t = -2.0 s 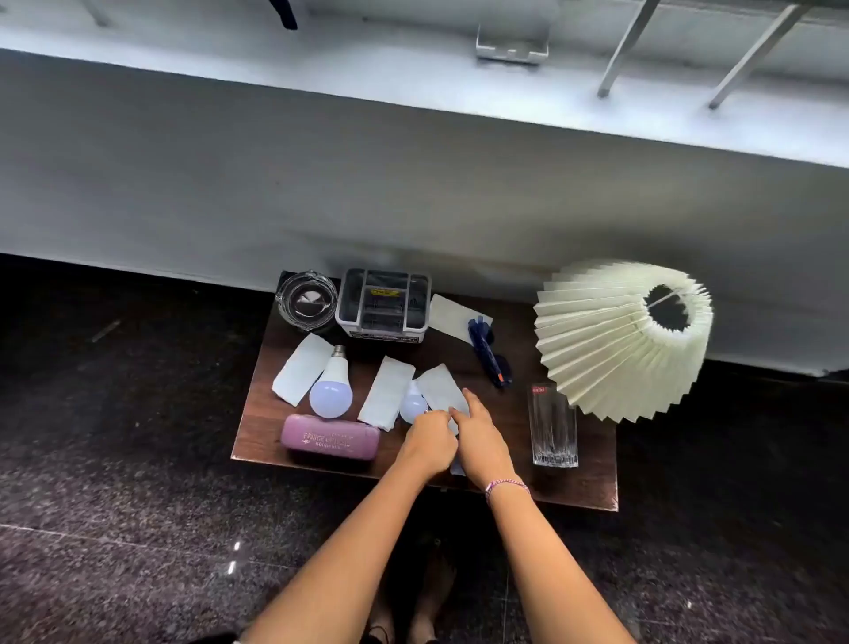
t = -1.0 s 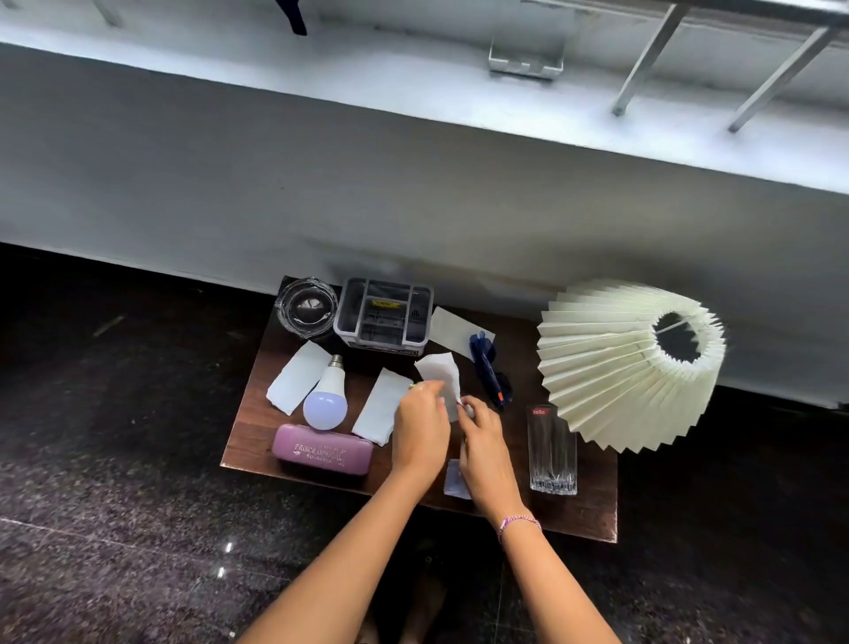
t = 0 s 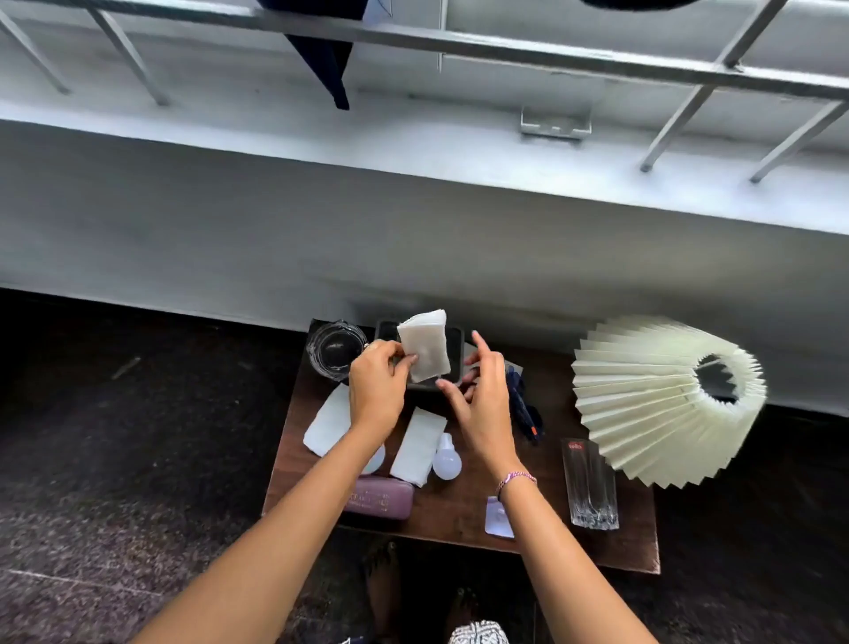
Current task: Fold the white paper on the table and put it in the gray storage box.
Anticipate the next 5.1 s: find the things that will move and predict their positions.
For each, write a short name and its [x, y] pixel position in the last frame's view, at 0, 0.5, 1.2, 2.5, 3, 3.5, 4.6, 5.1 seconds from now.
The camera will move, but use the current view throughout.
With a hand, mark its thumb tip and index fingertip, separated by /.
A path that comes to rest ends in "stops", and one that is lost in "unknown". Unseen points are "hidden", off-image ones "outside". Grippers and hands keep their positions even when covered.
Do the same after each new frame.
white tissue paper: [426, 344] [426, 319] [421, 326] [415, 335] stops
white tissue paper: [418, 446] [418, 446] [418, 446] [423, 448] [419, 433] [416, 405] [417, 369] [420, 370]
left hand: [414, 355]/[407, 358] [408, 322]/[406, 318] [400, 327]/[404, 320] [418, 435]/[417, 435] [413, 423]/[407, 405] [401, 404]/[400, 406] [400, 370]/[408, 355] [405, 372]/[412, 358]
right hand: [440, 379]/[475, 331] [442, 332]/[444, 329] [441, 334]/[437, 325] [439, 421]/[455, 415] [433, 413]/[438, 411] [429, 406]/[436, 391] [431, 374]/[433, 360] [432, 378]/[438, 357]

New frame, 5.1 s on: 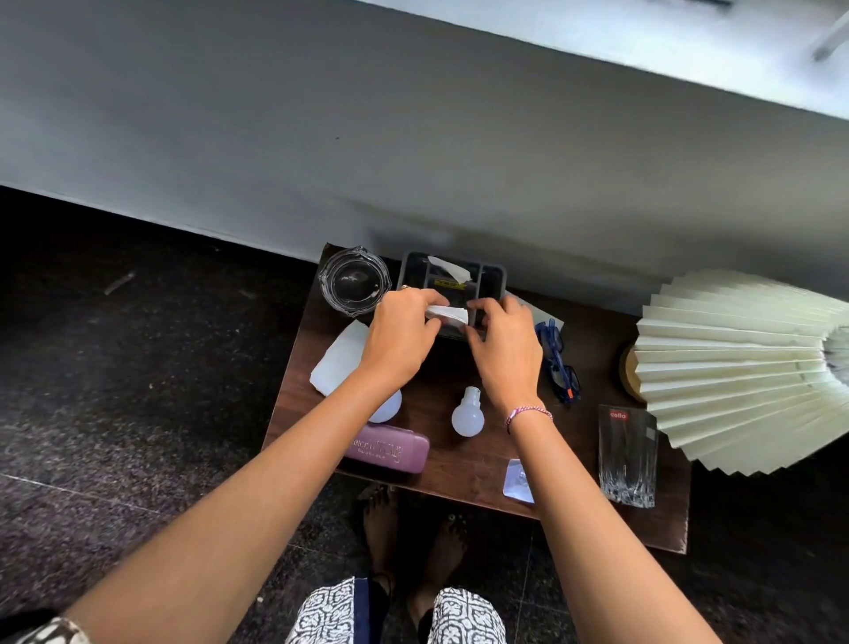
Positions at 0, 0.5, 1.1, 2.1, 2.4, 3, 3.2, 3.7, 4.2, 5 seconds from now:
white tissue paper: [340, 357] [340, 357] [349, 354] [330, 349] [362, 308] [401, 261] [426, 273] [411, 285] [407, 287] [402, 290]
white tissue paper: [539, 316] [539, 316] [539, 316] [539, 316] [539, 316] [539, 316] [539, 316] [539, 316] [539, 316] [515, 307]
left hand: [438, 314]/[446, 298] [425, 311]/[426, 295] [341, 338]/[337, 328] [329, 333]/[321, 330] [354, 300]/[341, 296] [395, 241]/[394, 256] [381, 218]/[402, 243] [384, 224]/[407, 246] [406, 235]/[416, 245] [524, 317]/[532, 323]
right hand: [467, 324]/[476, 301] [465, 328]/[474, 309] [370, 358]/[367, 342] [352, 349]/[337, 332] [391, 338]/[388, 315] [436, 258]/[405, 257] [452, 255]/[417, 256] [445, 251]/[420, 251] [474, 259]/[439, 251] [535, 318]/[520, 301]

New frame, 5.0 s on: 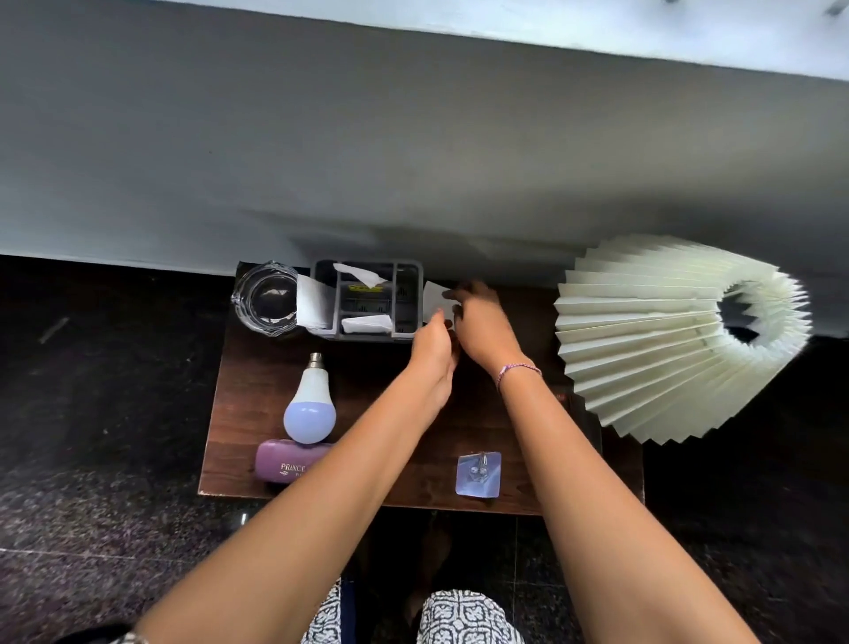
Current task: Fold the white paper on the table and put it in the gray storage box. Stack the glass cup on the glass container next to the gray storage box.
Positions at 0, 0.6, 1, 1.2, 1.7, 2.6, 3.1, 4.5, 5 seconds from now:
white tissue paper: [439, 301] [440, 306] [442, 313] [441, 316] [432, 319] [433, 290] [402, 293] [416, 300] [416, 300]
left hand: [445, 311]/[459, 315] [443, 305]/[456, 313] [451, 328]/[449, 326] [452, 334]/[457, 336] [441, 341]/[458, 346] [428, 326]/[424, 289] [421, 318]/[447, 325] [518, 420]/[515, 414] [550, 432]/[545, 434]
right hand: [461, 310]/[446, 293] [467, 324]/[456, 311] [467, 334]/[451, 318] [467, 339]/[452, 321] [448, 345]/[438, 324] [465, 271]/[404, 287] [432, 272]/[393, 332] [567, 434]/[559, 406] [623, 462]/[616, 431]

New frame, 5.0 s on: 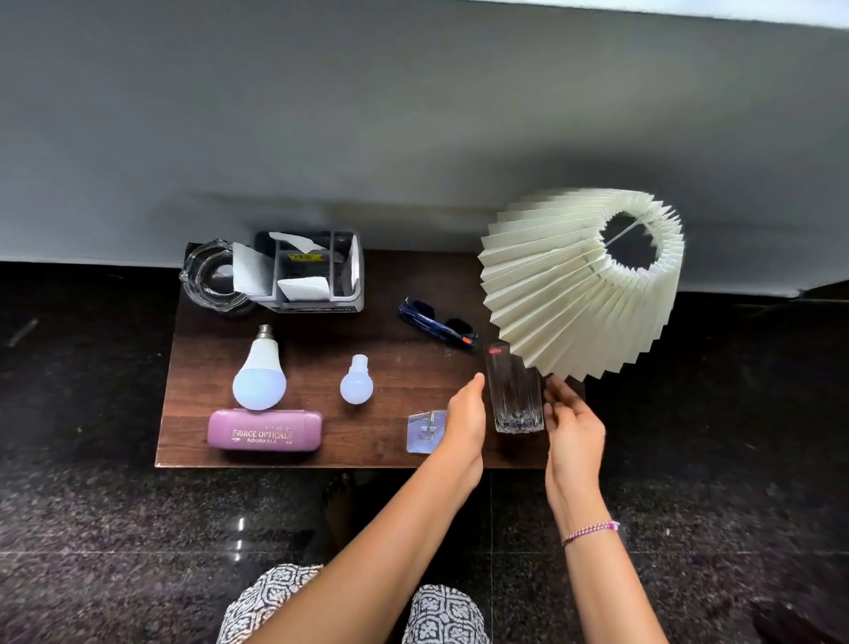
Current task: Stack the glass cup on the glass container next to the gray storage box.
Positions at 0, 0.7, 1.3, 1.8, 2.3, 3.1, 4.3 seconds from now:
clear drinking glass: [515, 389] [514, 391] [491, 400] [437, 387] [340, 370] [184, 288] [213, 261]
left hand: [485, 380]/[486, 386] [493, 366]/[513, 380] [458, 380]/[483, 394] [383, 361]/[408, 379] [292, 339]/[308, 371] [125, 262]/[142, 292] [170, 260]/[163, 265]
right hand: [556, 405]/[552, 378] [528, 382]/[534, 378] [506, 394]/[509, 389] [462, 375]/[442, 370] [355, 357]/[334, 356] [142, 248]/[177, 296] [203, 246]/[216, 252]

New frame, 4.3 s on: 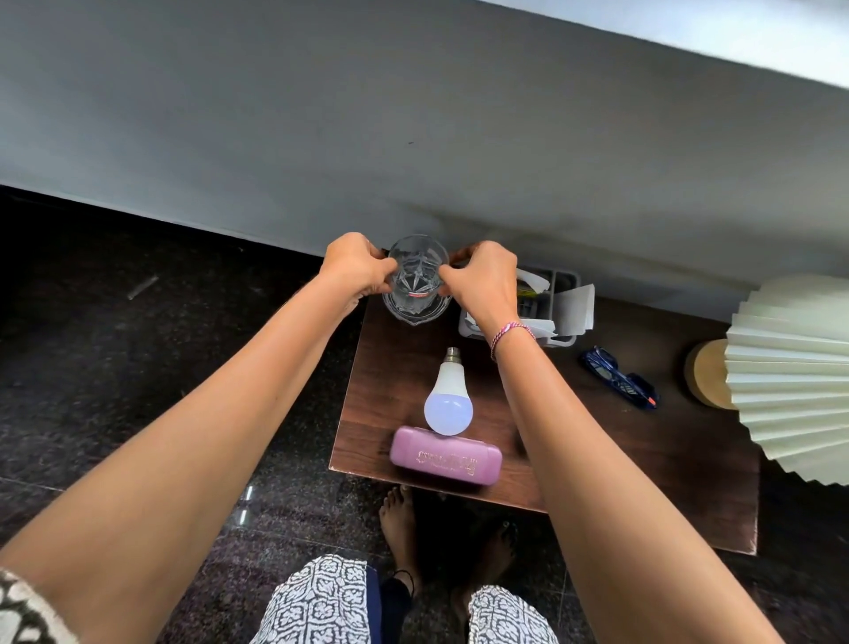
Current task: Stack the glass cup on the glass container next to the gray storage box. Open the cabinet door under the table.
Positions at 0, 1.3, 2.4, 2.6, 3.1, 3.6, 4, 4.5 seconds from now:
brown wooden cabinet door: hidden hidden hidden [475, 514] [456, 497] [465, 509] [459, 532] [451, 530]
brown wooden cabinet door: hidden hidden hidden [653, 551] [605, 523] [608, 536] [609, 548] [628, 556]
left hand: [392, 271]/[395, 278] [457, 399]/[483, 394] [564, 536]/[585, 532] [543, 539]/[554, 543] [532, 522]/[516, 512] [511, 539]/[505, 549] [516, 541]/[492, 578] [519, 548]/[485, 539]
right hand: [445, 268]/[448, 275] [554, 398]/[538, 375] [635, 543]/[621, 525] [592, 544]/[581, 524] [541, 521]/[540, 525] [531, 551]/[532, 552] [566, 546]/[542, 554] [559, 551]/[583, 549]

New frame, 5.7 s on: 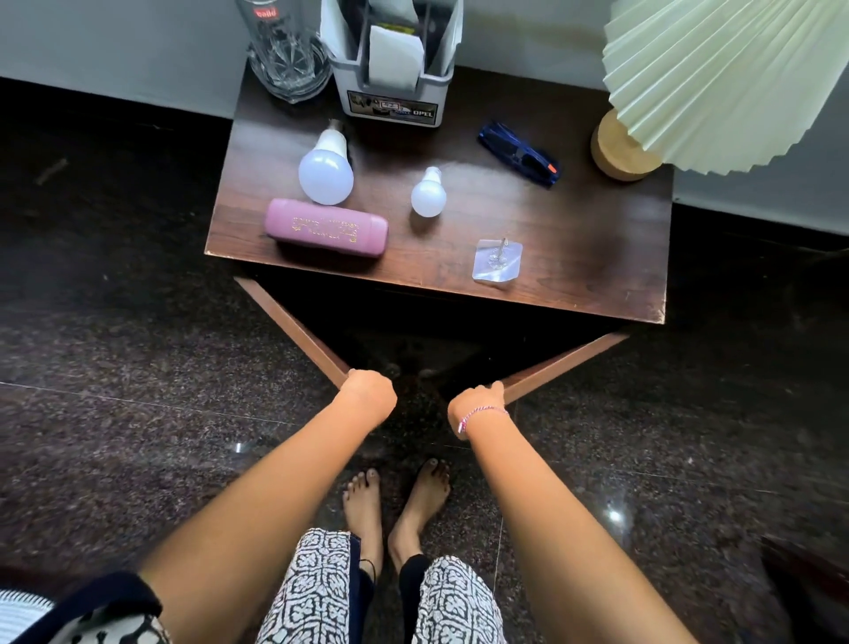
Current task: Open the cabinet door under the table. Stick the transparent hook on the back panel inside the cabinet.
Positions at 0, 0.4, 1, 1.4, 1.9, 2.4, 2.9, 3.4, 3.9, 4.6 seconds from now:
brown wooden cabinet door: [297, 335] [264, 362] [251, 366] [240, 369] [224, 373] stops
brown wooden cabinet door: [557, 368] [569, 395] [583, 419] [580, 422] [610, 420] stops
transparent adhesive hook: [497, 260] [497, 260] [497, 260] [497, 260] [497, 260] [497, 260] [497, 260] [497, 260] [497, 257] [468, 312]
left hand: [367, 397]/[369, 393] [328, 456]/[320, 451] unknown
right hand: [465, 411]/[465, 407] [496, 467]/[497, 454] [563, 502]/[526, 456] [533, 519]/[528, 475] [502, 488]/[491, 445] [549, 511]/[542, 496] [526, 427]/[540, 389] [537, 284]/[530, 271] [519, 275]/[516, 260] [492, 330]/[493, 318]

